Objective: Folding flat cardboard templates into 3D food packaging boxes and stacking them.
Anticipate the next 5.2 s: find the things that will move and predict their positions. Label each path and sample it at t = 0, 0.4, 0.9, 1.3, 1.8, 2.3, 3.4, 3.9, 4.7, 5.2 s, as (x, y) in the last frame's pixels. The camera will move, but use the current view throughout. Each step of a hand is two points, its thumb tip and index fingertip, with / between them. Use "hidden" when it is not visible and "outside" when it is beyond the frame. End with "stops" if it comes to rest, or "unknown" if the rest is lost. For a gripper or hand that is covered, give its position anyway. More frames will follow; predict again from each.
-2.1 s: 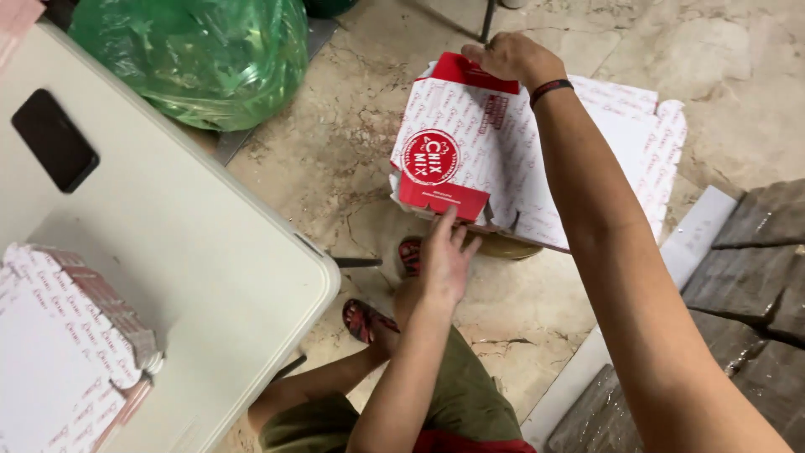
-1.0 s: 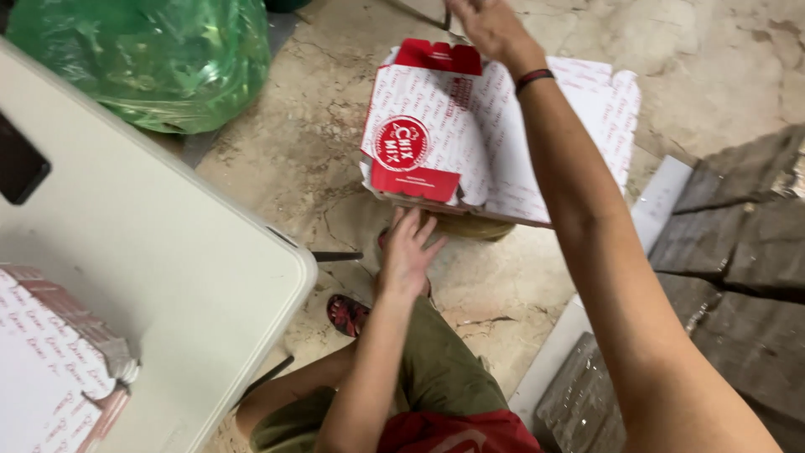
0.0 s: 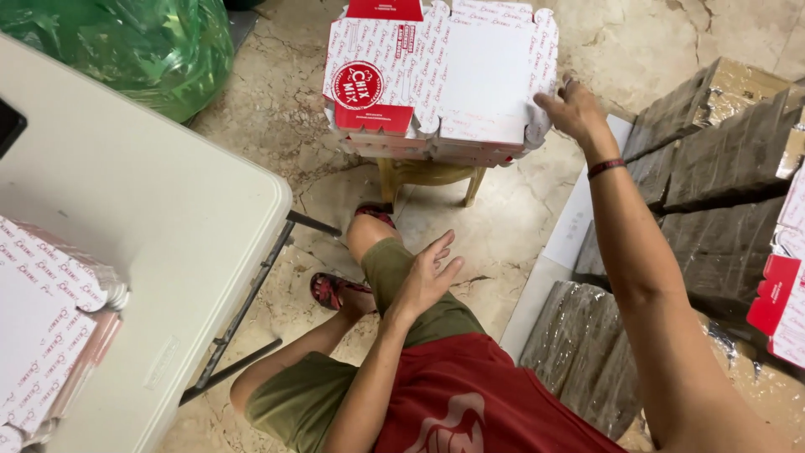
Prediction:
stack of flat red-and-white box templates: (440, 73) (444, 70) (395, 84) stops
bundle of flat red-and-white box templates: (40, 321) (40, 321) (40, 321) outside (3, 325) (7, 325) outside (37, 331) (45, 351) (289, 403)
left hand: (460, 259)/(448, 229) (414, 280)/(406, 255) outside outside outside outside outside outside outside outside
right hand: (536, 96)/(551, 84) (538, 105)/(548, 98) (381, 149)/(383, 117) (19, 270)/(51, 264) (16, 272)/(36, 230) outside/(15, 250) outside (39, 260)/outside outside/(12, 226) (271, 395)/(305, 376)

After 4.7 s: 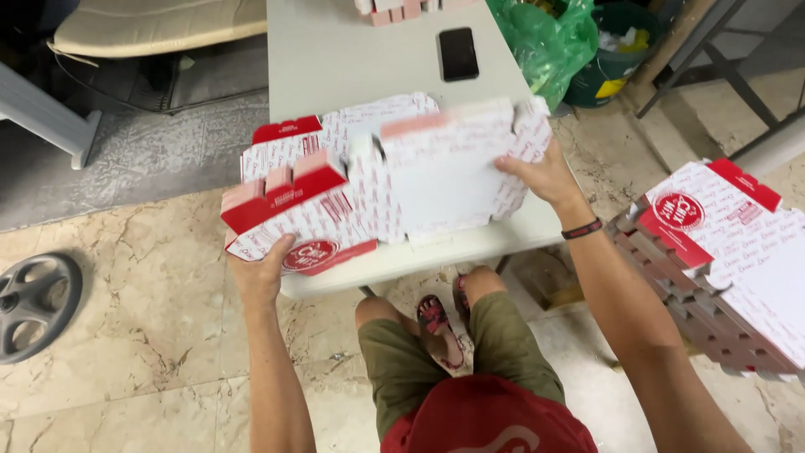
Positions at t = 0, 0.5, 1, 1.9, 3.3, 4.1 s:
bundle of flat red-and-white box templates: (392, 191) (456, 378) (450, 364) (453, 392) (459, 424) (467, 439)
left hand: (301, 236)/(270, 220) (368, 380)/(346, 392) (361, 372)/(367, 368) (424, 313)/(416, 310) (381, 349)/(397, 372) (357, 384)/(377, 413)
right hand: (474, 165)/(507, 132) (516, 339)/(543, 352) (485, 293)/(490, 270) (433, 331)/(461, 323) (509, 382)/(488, 358) (506, 442)/(491, 438)

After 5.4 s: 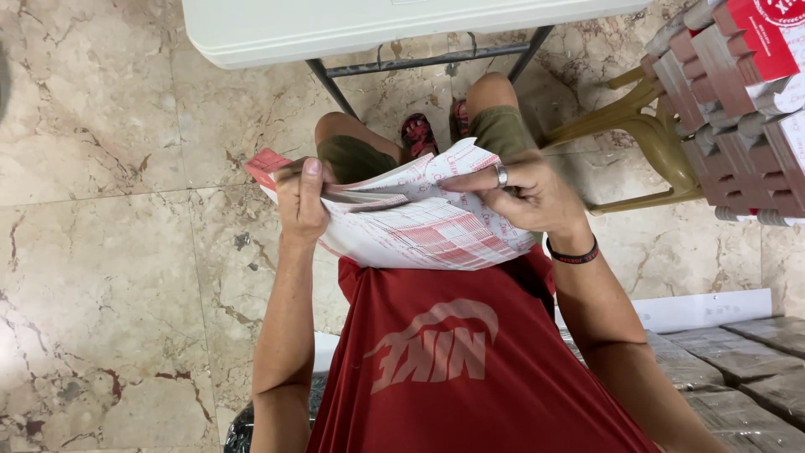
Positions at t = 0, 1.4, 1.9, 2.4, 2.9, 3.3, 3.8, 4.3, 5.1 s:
right hand: (477, 197)/(452, 171) (460, 235)/(444, 193) (462, 191)/(445, 179) (459, 232)/(447, 170) (458, 190)/(455, 175) (449, 239)/(437, 178) (449, 205)/(444, 180) (436, 243)/(432, 184) (441, 230)/(430, 187)

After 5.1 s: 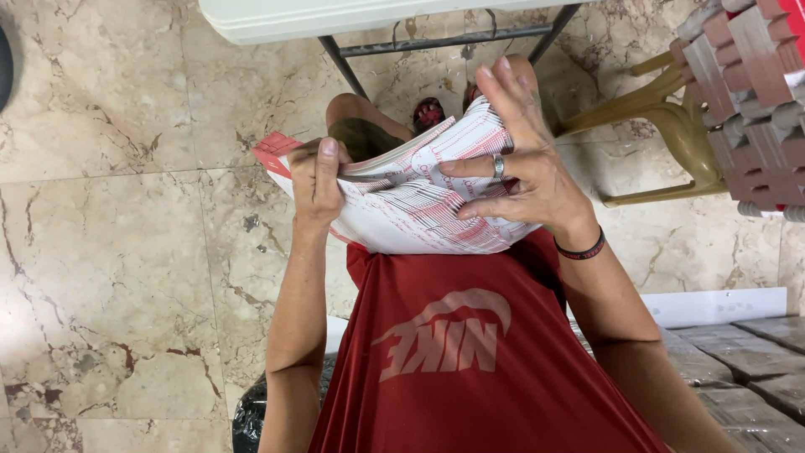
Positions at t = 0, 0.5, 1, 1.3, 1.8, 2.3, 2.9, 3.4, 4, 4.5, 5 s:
bundle of flat red-and-white box templates: (405, 201) (406, 201) (403, 197) (403, 200) (403, 198) (397, 200) (396, 199) (398, 202) (428, 176) (433, 164) (430, 165)
left hand: (329, 141)/(344, 178) (329, 142)/(346, 178) (330, 139)/(346, 178) (331, 140)/(346, 179) (329, 139)/(346, 176) (332, 137)/(350, 174) (331, 139)/(348, 176) (332, 140)/(350, 176) (495, 62)/(477, 107) outside outside
right hand: (455, 211)/(445, 167) (454, 209)/(445, 166) (456, 201)/(436, 164) (445, 214)/(436, 165) (444, 194)/(437, 159) (443, 216)/(422, 172) (438, 213)/(421, 169) (433, 189)/(429, 178) (521, 125)/(538, 106) (517, 121)/(530, 93) (518, 119)/(532, 90)

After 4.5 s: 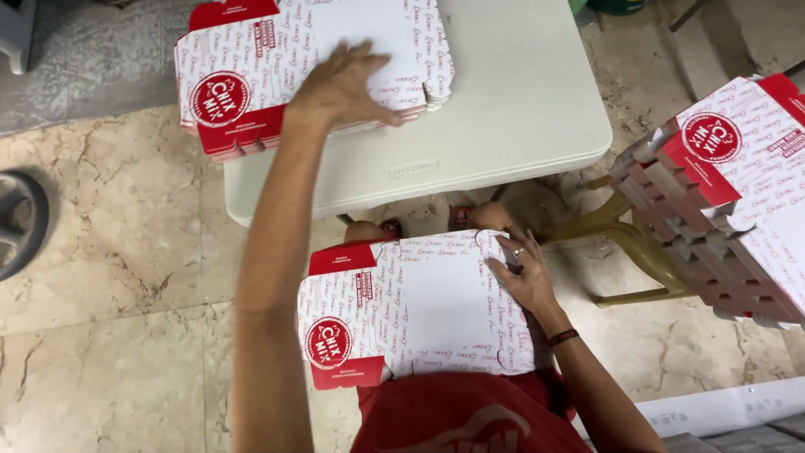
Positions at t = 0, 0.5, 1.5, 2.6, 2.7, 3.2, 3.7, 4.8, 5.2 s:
bundle of flat red-and-white box templates: (421, 308) (420, 309) (431, 309) (399, 73) (396, 71) (388, 73) (379, 83) outside outside
flat red-and-white box template: (314, 63) (312, 65) (410, 303) hidden hidden hidden hidden hidden hidden
left hand: (401, 130)/(395, 57) (373, 73)/(370, 83) (291, 311)/(325, 294) (262, 121)/(205, 79) (261, 114)/(200, 67) (257, 120)/(190, 83) (254, 142)/(198, 114) (743, 106)/(735, 92) (768, 110)/(724, 115)
right hand: (489, 268)/(497, 243) (490, 266)/(497, 241) (508, 282)/(539, 253) (563, 60)/outside (563, 59)/outside (587, 49)/outside (587, 68)/(595, 61) outside outside

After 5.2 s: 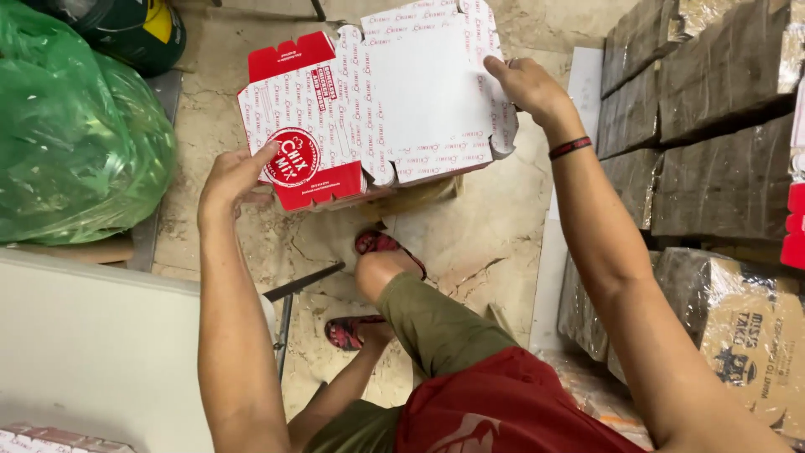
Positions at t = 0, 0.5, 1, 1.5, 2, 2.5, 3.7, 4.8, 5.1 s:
bundle of flat red-and-white box templates: (377, 107) (380, 126) (377, 132) (383, 140) (292, 211) stops
left hand: (278, 142)/(276, 160) (281, 182)/(272, 171) (319, 217)/(296, 214) (318, 215)/(292, 212) (327, 222)/(309, 221) outside outside outside outside
right hand: (487, 60)/(499, 87) (496, 85)/(495, 94) (506, 170)/(521, 172) (509, 171)/(527, 172) (547, 194)/(548, 175) (414, 324)/(411, 316) outside outside outside

